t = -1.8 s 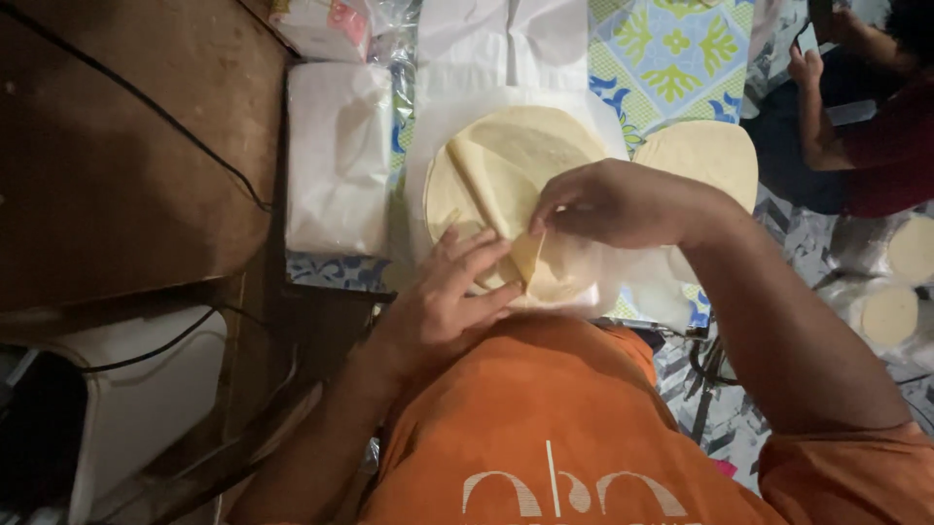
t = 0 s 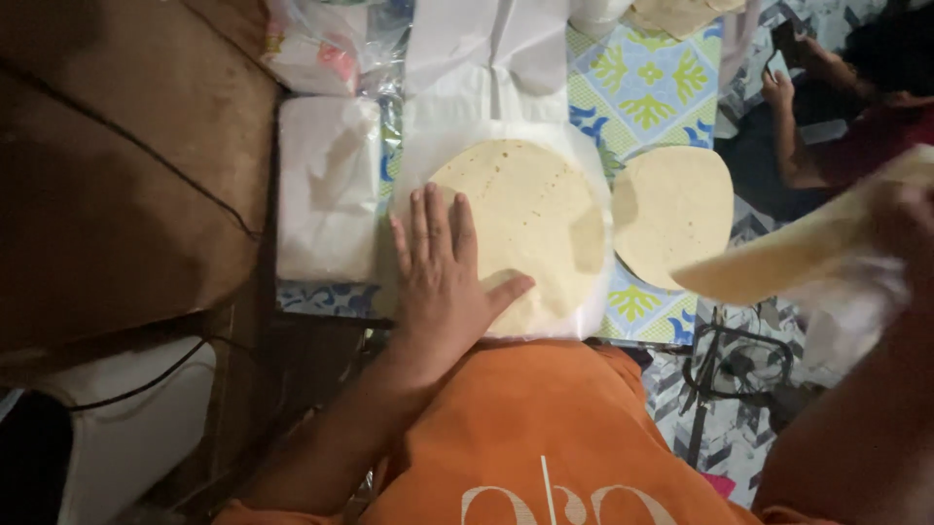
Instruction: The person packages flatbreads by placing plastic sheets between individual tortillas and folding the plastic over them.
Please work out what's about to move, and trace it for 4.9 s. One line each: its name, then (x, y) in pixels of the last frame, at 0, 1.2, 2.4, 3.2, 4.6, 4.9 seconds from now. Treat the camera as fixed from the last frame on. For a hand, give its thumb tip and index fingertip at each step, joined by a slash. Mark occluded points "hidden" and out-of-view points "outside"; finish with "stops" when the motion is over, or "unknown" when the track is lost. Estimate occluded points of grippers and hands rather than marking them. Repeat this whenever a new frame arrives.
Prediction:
round pale tortilla: (803, 241) (684, 187) (684, 187) (684, 187) (656, 207) (750, 208)
translucent plastic sheet: (839, 306) (581, 269) (531, 221) (506, 232) stops
left hand: (530, 279)/(462, 197) (502, 252)/(498, 241) (441, 243)/(439, 217) (415, 245)/(419, 197) (574, 294)/(562, 215) (546, 260)/(541, 193)
right hand: (880, 192)/(881, 182) (669, 246)/(684, 230) (654, 196)/(673, 184) (585, 191)/(573, 165) (672, 199)/(697, 194) (755, 210)/(787, 156)

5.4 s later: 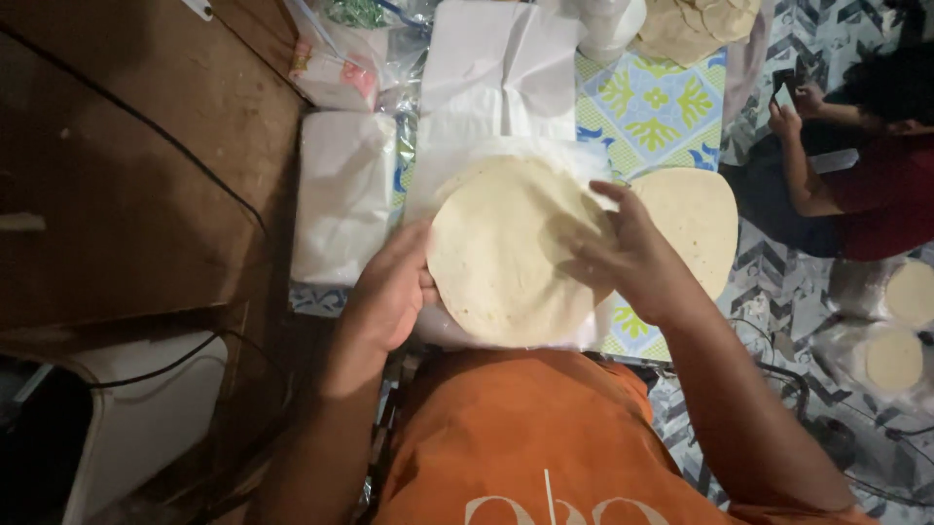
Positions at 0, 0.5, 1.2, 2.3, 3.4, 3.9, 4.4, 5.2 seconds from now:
translucent plastic sheet: hidden hidden (521, 87) (553, 194) (503, 249) (504, 246) (497, 253) (550, 243)
left hand: (423, 236)/(442, 222) (445, 247)/(433, 205) (565, 259)/(553, 199) (514, 223)/(430, 111) (430, 227)/(387, 156) (428, 253)/(395, 195) (422, 274)/(395, 230) (496, 253)/(496, 203)
right hand: (581, 240)/(600, 176) (583, 232)/(583, 219) (537, 128)/(537, 118) (673, 76)/(674, 79) (599, 256)/(601, 252) (582, 275)/(623, 230) (505, 295)/(522, 246) (651, 280)/(671, 275)

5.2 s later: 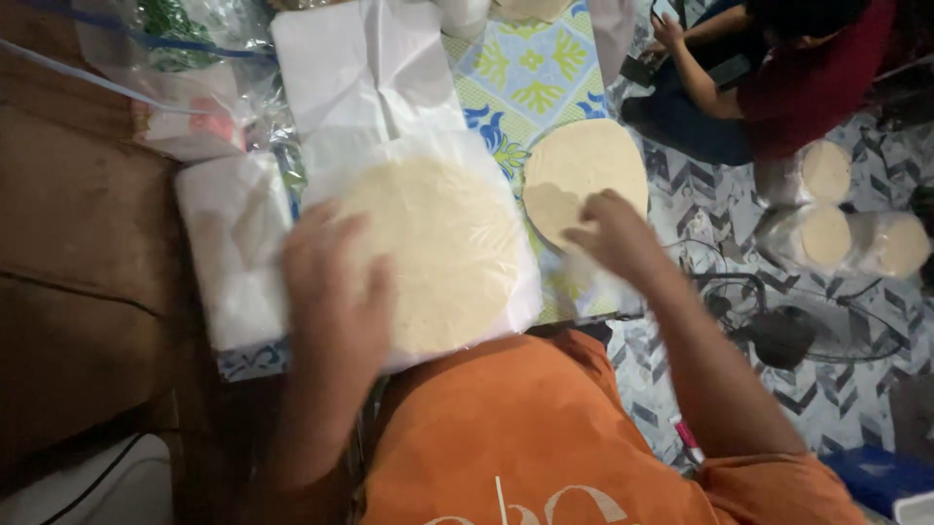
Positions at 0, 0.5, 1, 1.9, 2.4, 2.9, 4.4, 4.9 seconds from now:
round pale tortilla: (585, 181) (576, 185) (580, 186) (643, 160) (696, 181) (655, 131) (529, 207) (529, 207)
brown-spotted tortilla: hidden hidden hidden (613, 179) (553, 177) (402, 202) (389, 254) (379, 247)
translucent plastic sheet: (587, 274) (568, 281) (569, 284) (659, 242) (726, 269) (645, 264) (468, 394) (466, 395)
left hand: (386, 268)/(359, 222) (478, 281)/(444, 211) (476, 279)/(446, 213) (563, 239)/(531, 163) (504, 141)/(522, 129) (320, 168)/(339, 103) (391, 327)/(378, 281) (401, 331)/(387, 274)
right hand: (567, 236)/(585, 225) (538, 238)/(545, 233) (551, 228)/(553, 215) (700, 142)/(699, 136) (786, 164)/(786, 163) (649, 165)/(642, 174) (420, 348)/(415, 324) (418, 340)/(424, 306)

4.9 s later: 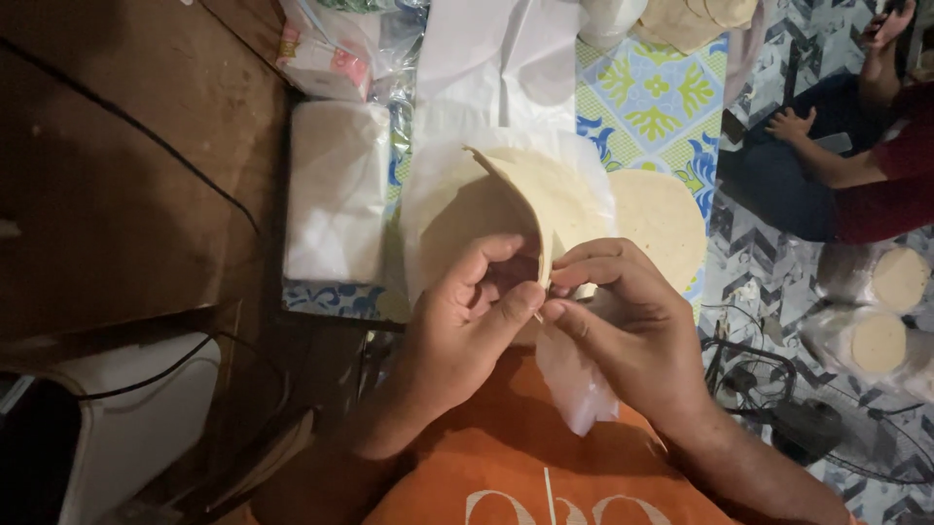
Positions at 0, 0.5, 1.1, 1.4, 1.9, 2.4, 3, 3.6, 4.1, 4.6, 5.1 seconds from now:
round pale tortilla: hidden hidden hidden hidden hidden (573, 237) (653, 215) (760, 254) (829, 171) (650, 227) (650, 227)
brown-spotted tortilla: (533, 211) (538, 209) (541, 204) (545, 204) (533, 211) (531, 235) (596, 178) (543, 235) (526, 259) (537, 251) (554, 240)
translucent plastic sheet: (575, 376) (588, 373) (599, 373) (599, 371) (588, 361) (600, 358) (649, 380) (852, 389) (832, 317) (601, 379) (576, 375)
left hand: (533, 296)/(525, 240) (553, 273)/(555, 264) (566, 287)/(579, 252) (567, 279)/(586, 245) (540, 271)/(539, 219) (531, 255)/(523, 209) (620, 252)/(638, 191) (447, 244)/(457, 212) (443, 257)/(444, 231) (482, 284)/(466, 232) (524, 284)/(509, 248)
right hand: (542, 310)/(555, 281) (564, 313)/(571, 290) (586, 292)/(583, 288) (589, 288)/(589, 284) (579, 274)/(582, 274) (600, 260)/(599, 262) (609, 280)/(617, 218) (877, 232)/(849, 229) outside/(916, 133) (558, 290)/(548, 267) (529, 313)/(538, 297)

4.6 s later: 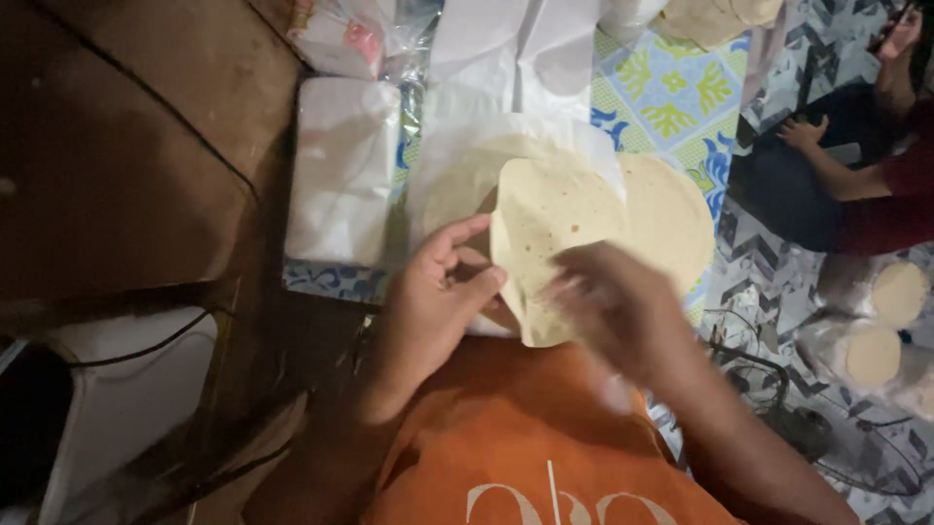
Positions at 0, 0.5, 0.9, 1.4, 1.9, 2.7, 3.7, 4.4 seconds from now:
brown-spotted tortilla: (555, 245) (574, 235) (583, 235) (587, 235) (586, 235) (569, 241) (566, 219) (560, 242)
translucent plastic sheet: (613, 379) (587, 374) (588, 376) (590, 377) (589, 370) hidden (595, 380) (604, 385)
left hand: (497, 276)/(483, 222) (542, 278)/(527, 241) (544, 282)/(537, 251) (536, 285)/(538, 249) (538, 282)/(534, 240) (527, 269)/(523, 228) (537, 257)/(563, 219) (566, 293)/(581, 252)
right hand: (575, 286)/(565, 263) (543, 307)/(552, 292) (531, 311)/(546, 296) (534, 314)/(544, 301) (566, 284)/(563, 289) (569, 330)/(584, 307) (547, 293)/(557, 279) (576, 298)/(577, 283)

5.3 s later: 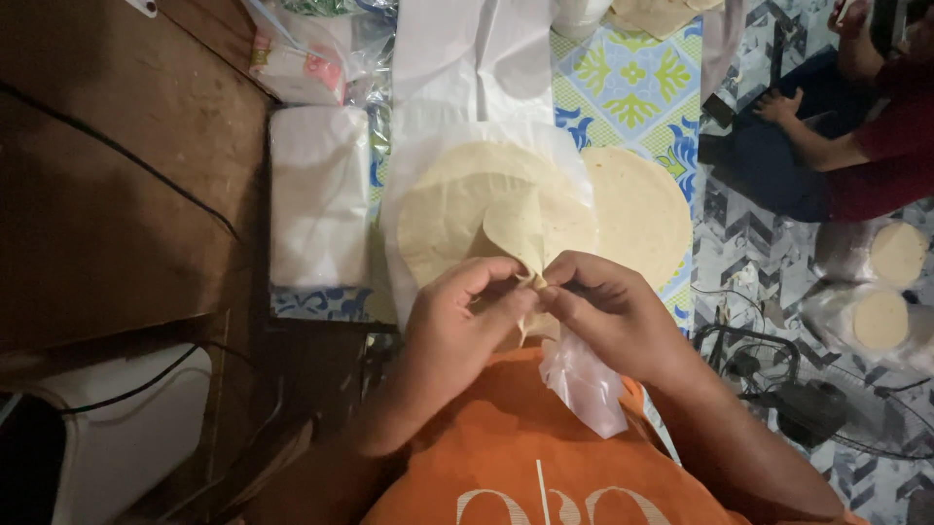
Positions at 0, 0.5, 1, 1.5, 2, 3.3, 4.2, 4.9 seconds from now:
round pale tortilla: hidden hidden (738, 259) (731, 253) (641, 206) stops
brown-spotted tortilla: (518, 248) (528, 264) (554, 270) (501, 233) (425, 234) (501, 240) stops
translucent plastic sheet: (584, 382) (590, 388) (635, 378) (786, 363) (658, 306) (608, 298) (512, 221) (504, 232)
left hand: (533, 296)/(527, 275) (530, 273)/(540, 261) (635, 183)/(628, 174) (445, 132)/(452, 123) (453, 213)/(477, 174) (434, 219)/(405, 172) (432, 204)/(419, 222) (422, 233)/(424, 207)
right hand: (544, 297)/(542, 298) (557, 309)/(570, 242) (672, 250)/(659, 228) (815, 264)/(790, 236) (660, 257)/(673, 198) (621, 201)/(617, 191) (676, 161)/(636, 152) (583, 200)/(605, 182)

